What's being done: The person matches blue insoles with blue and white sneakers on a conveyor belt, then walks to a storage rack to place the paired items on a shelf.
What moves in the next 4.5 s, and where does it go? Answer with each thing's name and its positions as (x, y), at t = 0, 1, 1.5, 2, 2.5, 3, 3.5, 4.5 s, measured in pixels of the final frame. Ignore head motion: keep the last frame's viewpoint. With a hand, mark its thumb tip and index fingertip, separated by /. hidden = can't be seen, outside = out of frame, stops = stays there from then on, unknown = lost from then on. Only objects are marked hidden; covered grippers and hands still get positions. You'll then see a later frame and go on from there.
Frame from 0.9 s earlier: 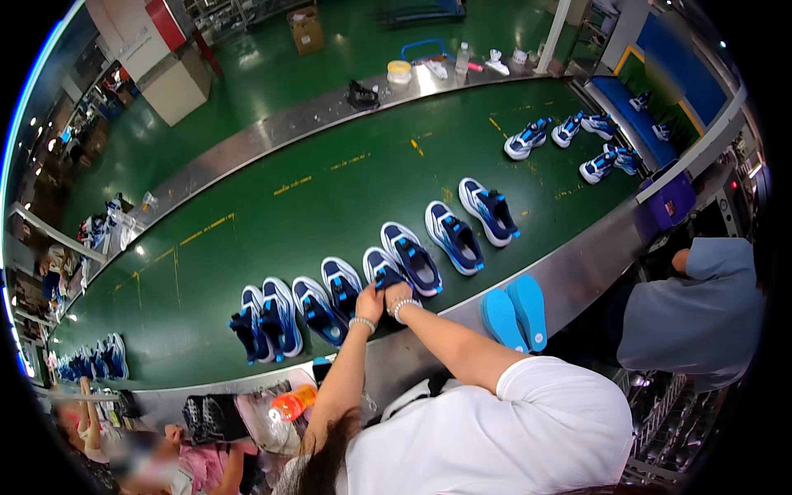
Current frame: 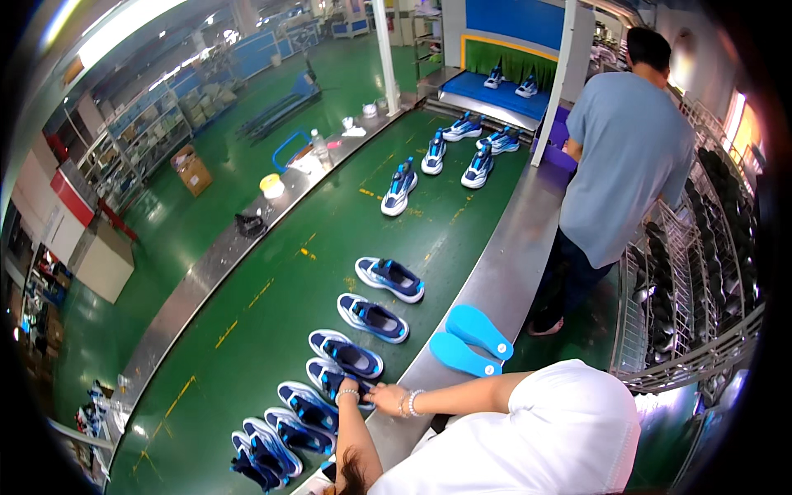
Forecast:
blue insole: (479, 330) (475, 317) (483, 298) (394, 356) hidden hidden hidden hidden
blue insole: (463, 355) (463, 355) (463, 355) (463, 355) (463, 355) (463, 355) (463, 355) (471, 325)
blue and white sneaker: (345, 354) (345, 354) (364, 355) (367, 354) (361, 355) (356, 358) (359, 355) (353, 360)
left hand: (352, 382)/(351, 380) (372, 384)/(365, 385) (392, 362)/(380, 361) (358, 350)/(354, 354) (363, 368)/(354, 359) (362, 368)/(351, 361) (373, 357)/(368, 360) (370, 377)/(369, 377)
right hand: (380, 407)/(368, 400) (487, 336)/(488, 307) (489, 322)/(493, 294) (391, 357)/(397, 357) (365, 361)/(367, 362) (381, 372)/(377, 365) (398, 383)/(391, 376) (487, 347)/(482, 321)

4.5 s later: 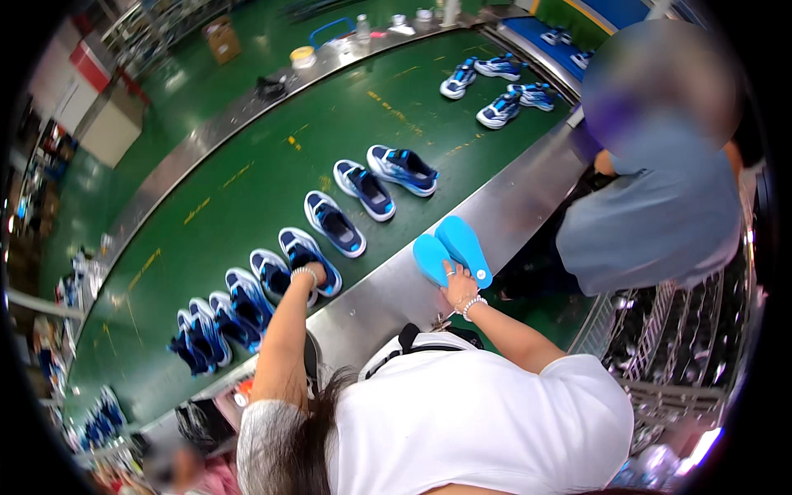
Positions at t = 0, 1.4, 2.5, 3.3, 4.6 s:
blue insole: (464, 250) (464, 250) (464, 250) (478, 231) (415, 224)
blue and white sneaker: (335, 223) (335, 231) (342, 237) stops
blue and white sneaker: (364, 189) (364, 189) (364, 189) (364, 189) (375, 215)
left hand: (321, 280)/(320, 280) (334, 238)/(331, 241) (352, 245)/(346, 244) (361, 260)/(354, 259) (363, 208)/(358, 212)
right hand: (442, 290)/(446, 262) (354, 249)/(358, 250) (367, 272)/(365, 267) (469, 233)/(471, 220) (412, 218)/(414, 224)

